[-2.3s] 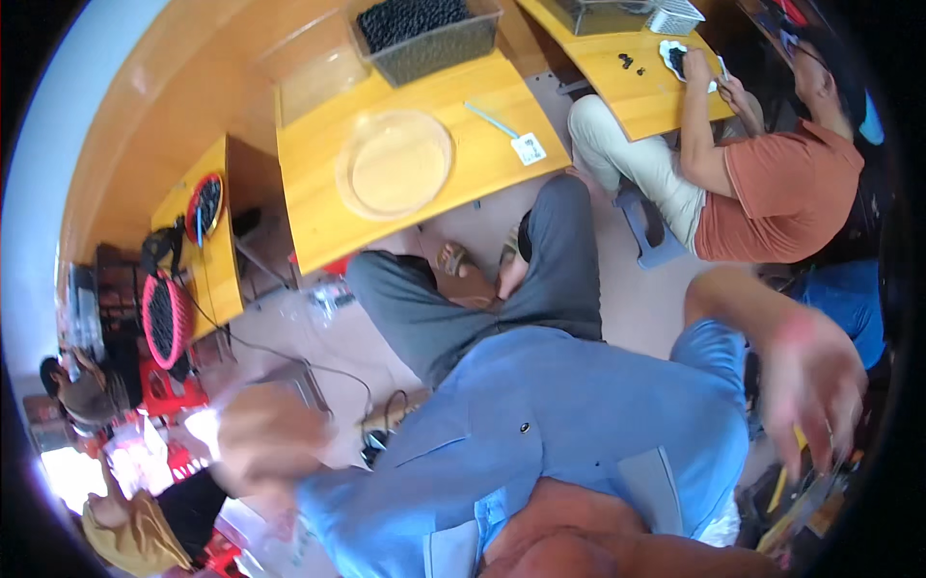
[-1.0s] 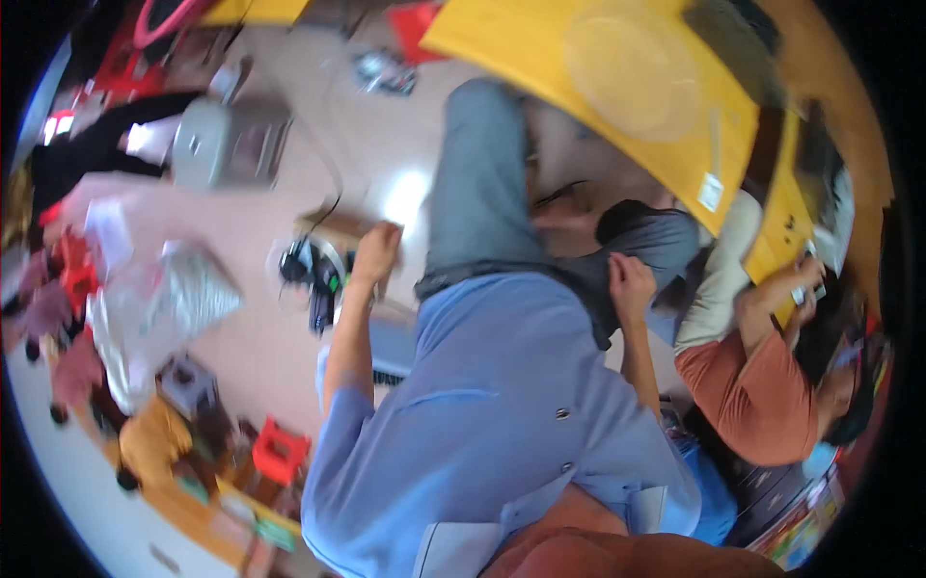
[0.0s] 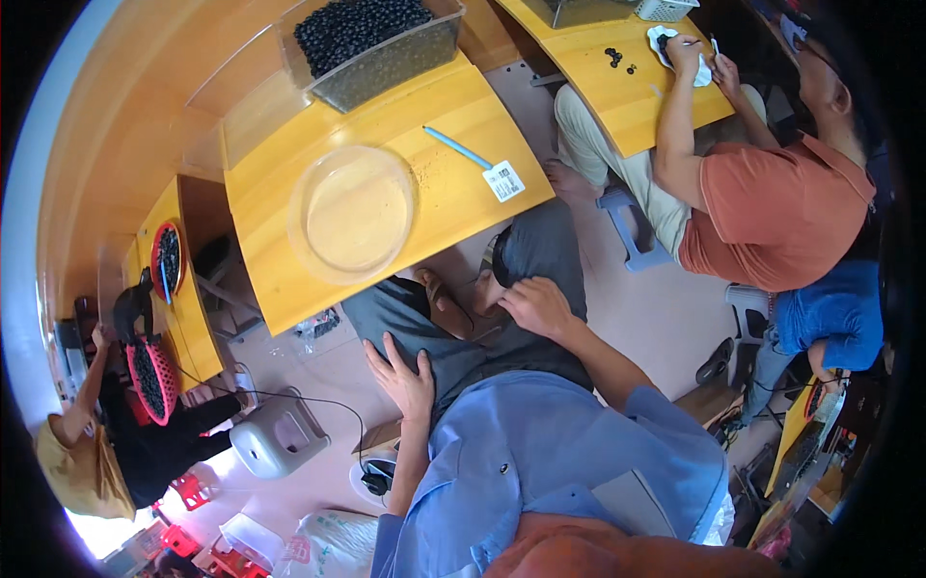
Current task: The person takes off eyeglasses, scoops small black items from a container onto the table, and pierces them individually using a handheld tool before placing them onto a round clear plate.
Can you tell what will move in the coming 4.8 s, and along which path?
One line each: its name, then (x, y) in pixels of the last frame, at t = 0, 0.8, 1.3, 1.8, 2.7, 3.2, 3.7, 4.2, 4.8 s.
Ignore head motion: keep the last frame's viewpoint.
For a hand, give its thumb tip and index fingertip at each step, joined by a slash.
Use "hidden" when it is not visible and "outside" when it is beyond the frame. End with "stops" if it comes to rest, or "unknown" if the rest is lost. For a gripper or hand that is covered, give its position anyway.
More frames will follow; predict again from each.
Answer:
dark-framed eyeglasses: hidden hidden hidden (383, 57) (343, 28) (319, 12) (372, 152) (452, 316) (410, 296)
left hand: (423, 355)/(384, 334) (413, 412)/(380, 400) (402, 417)/(401, 411) (410, 422)/(410, 418) (388, 394)/(360, 385) (377, 387)/(351, 379) (381, 425)/(374, 436) (417, 396)/(416, 392) (345, 447)/(338, 429)
right hand: (502, 301)/(505, 296) (479, 341)/(481, 331) (465, 347)/(460, 343) (461, 368)/(461, 363) (333, 25)/(330, 21) outside (383, 194)/(370, 191) (484, 353)/(471, 351) (524, 399)/(504, 412)

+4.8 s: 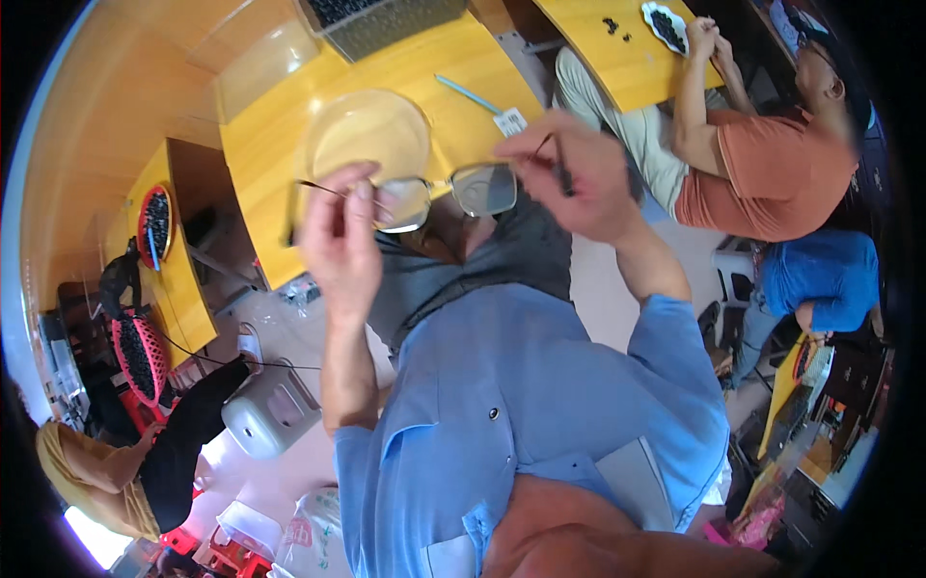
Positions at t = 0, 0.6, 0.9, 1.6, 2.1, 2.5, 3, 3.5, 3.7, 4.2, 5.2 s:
clear bin of small black items: (383, 17) (383, 17) (383, 17) (383, 17) (383, 17) (383, 17) (383, 17) outside outside outside outside
dark-framed eyeglasses: (440, 192) (515, 430) hidden hidden hidden hidden hidden hidden hidden hidden hidden
left hand: (362, 185)/(364, 168) (236, 493)/(202, 459) outside outside (235, 111)/(219, 97) (270, 62)/(247, 39) (283, 76)/(270, 60) (260, 147)/(226, 155) (225, 138)/(205, 152) (226, 133)/(214, 143) (231, 127)/(209, 147)
right hand: (526, 160)/(508, 151) (729, 353)/(748, 354) (761, 398)/(774, 398) (777, 447)/(785, 453) (562, 128)/(561, 106) (524, 175)/(517, 156) (463, 78)/(459, 63) (390, 22)/(395, 19) (393, 31)/(400, 29) (402, 10)/(419, 2) (385, 38)/(375, 28)

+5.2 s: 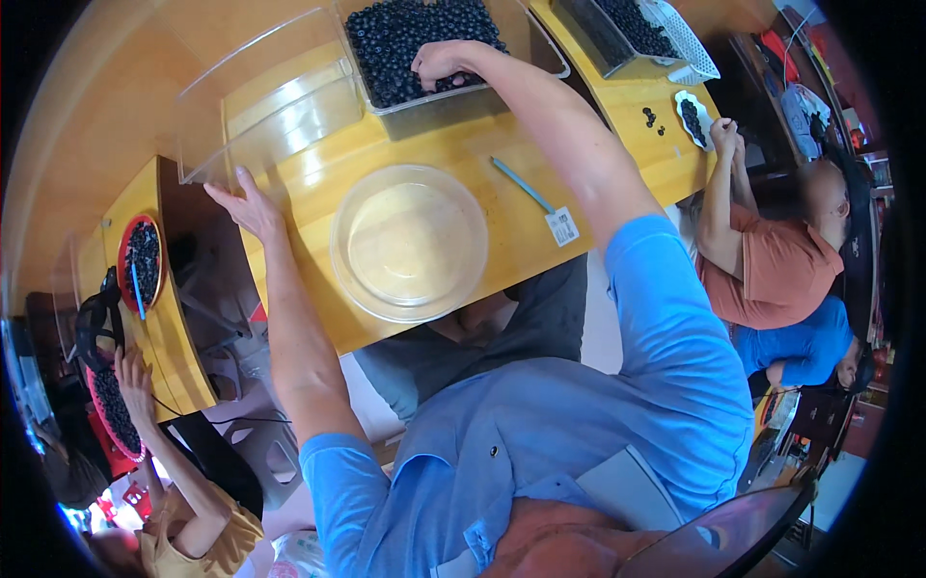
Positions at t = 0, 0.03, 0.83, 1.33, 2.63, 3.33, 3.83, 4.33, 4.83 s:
round clear plastic plate: (409, 241) (409, 241) (409, 241) (378, 223) (359, 214) (359, 214) (371, 217) stops
handful of small black items: hidden hidden (454, 34) (432, 134) (422, 142) (450, 168) (451, 159) stops
left hand: (239, 167)/(207, 183) (239, 167)/(207, 182) (272, 190)/(257, 188) (309, 233)/(298, 219) (291, 235)/(281, 223) (291, 235)/(282, 223) (293, 242)/(285, 228) (301, 244)/(293, 224) (302, 246)/(292, 226)
right hand: (428, 93)/(413, 76) (430, 90)/(416, 75) (426, 37)/(420, 30) (430, 150)/(421, 139) (429, 164)/(419, 153) (431, 171)/(402, 140) (423, 66)/(408, 26) (424, 94)/(413, 75) (418, 100)/(405, 74)

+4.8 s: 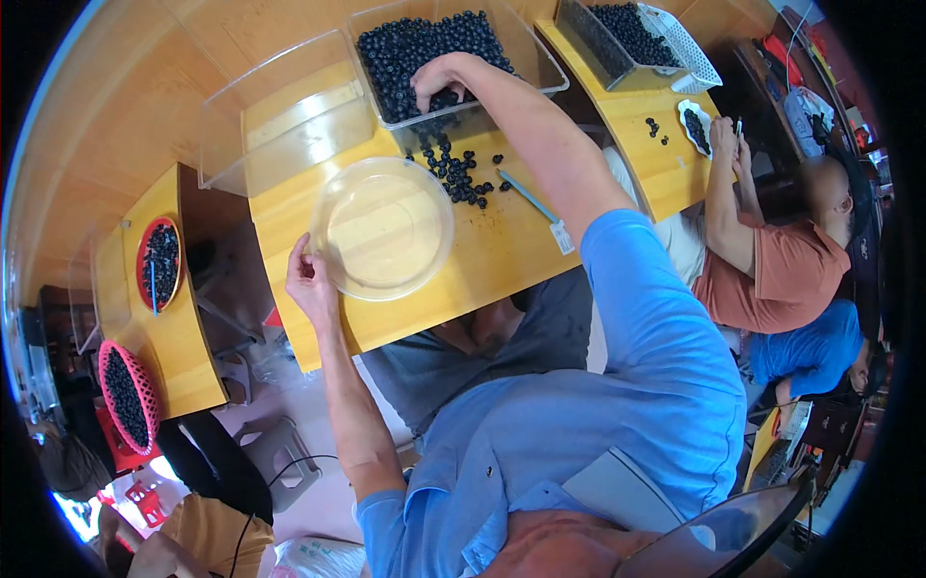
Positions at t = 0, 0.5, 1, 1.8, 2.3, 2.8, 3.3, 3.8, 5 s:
handful of small black items: hidden (435, 99) (459, 68) (440, 154) (431, 158) hidden hidden hidden hidden
handful of small black items: hidden hidden hidden hidden hidden hidden hidden (427, 101) (442, 150)
right hand: (427, 118)/(414, 93) (416, 123)/(405, 109) (430, 74)/(427, 69) (445, 168)/(437, 157) (423, 164)/(431, 154) (483, 132)/(479, 120) (412, 113)/(375, 78) (416, 109)/(413, 104) (440, 171)/(429, 143)

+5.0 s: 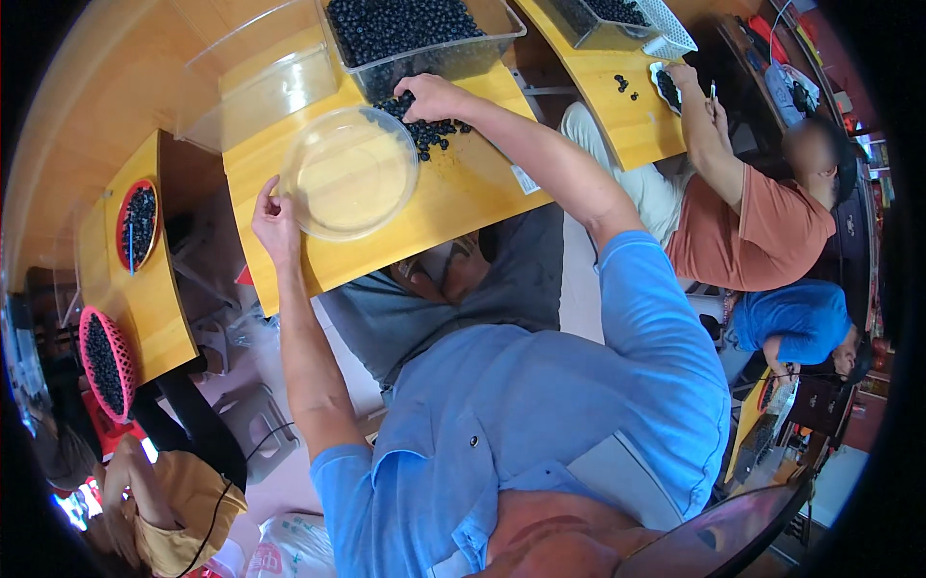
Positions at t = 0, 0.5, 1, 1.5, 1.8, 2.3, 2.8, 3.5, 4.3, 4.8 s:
round clear plastic plate: (349, 172) (349, 172) (349, 172) (349, 172) (349, 172) (349, 172) (338, 170) (335, 187) stops
left hand: (284, 199)/(278, 179) (285, 199)/(278, 180) (286, 200)/(279, 182) (289, 193)/(283, 174) (286, 198)/(279, 178) (285, 197)/(279, 177) (271, 193)/(265, 177) (262, 211)/(254, 203) stops
right hand: (404, 120)/(394, 95) (401, 43)/(387, 31) (382, 74)/(373, 64) (386, 22)/(387, 24) (420, 83)/(420, 85) (436, 102)/(435, 86) (504, 259)/(503, 253) (496, 157)/(499, 144) (490, 129)/(475, 123) (497, 129)/(484, 120)

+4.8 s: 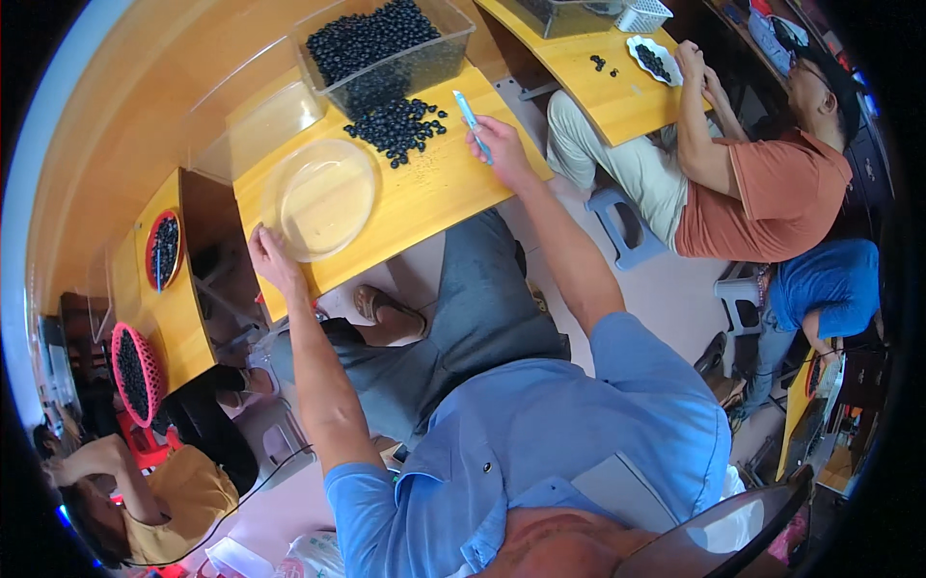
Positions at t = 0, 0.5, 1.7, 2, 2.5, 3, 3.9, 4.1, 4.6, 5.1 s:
light blue handheld tool: (473, 127) (479, 123) (433, 129) (419, 130) (433, 130) (428, 140) (429, 169) (419, 199) (422, 193) (440, 165)
single small black item: hidden hidden hidden hidden hidden hidden (417, 173) (398, 197) (400, 200) (404, 203)
left hand: (260, 231)/(262, 224) (266, 227)/(265, 221) (263, 237)/(262, 231) (259, 239)/(259, 233) (257, 241)/(256, 234) (252, 247)/(248, 244) (387, 225)/(373, 212) (399, 207)/(395, 197) (403, 204)/(400, 195) (407, 206)/(398, 198)
right hand: (474, 127)/(461, 121) (477, 122)/(466, 118) (429, 148)/(435, 144) (420, 152)/(425, 139) (425, 149)/(430, 137) (423, 154)/(427, 137) (419, 180)/(427, 161) (406, 209)/(409, 187) (415, 202)/(417, 185) (445, 174)/(441, 161)

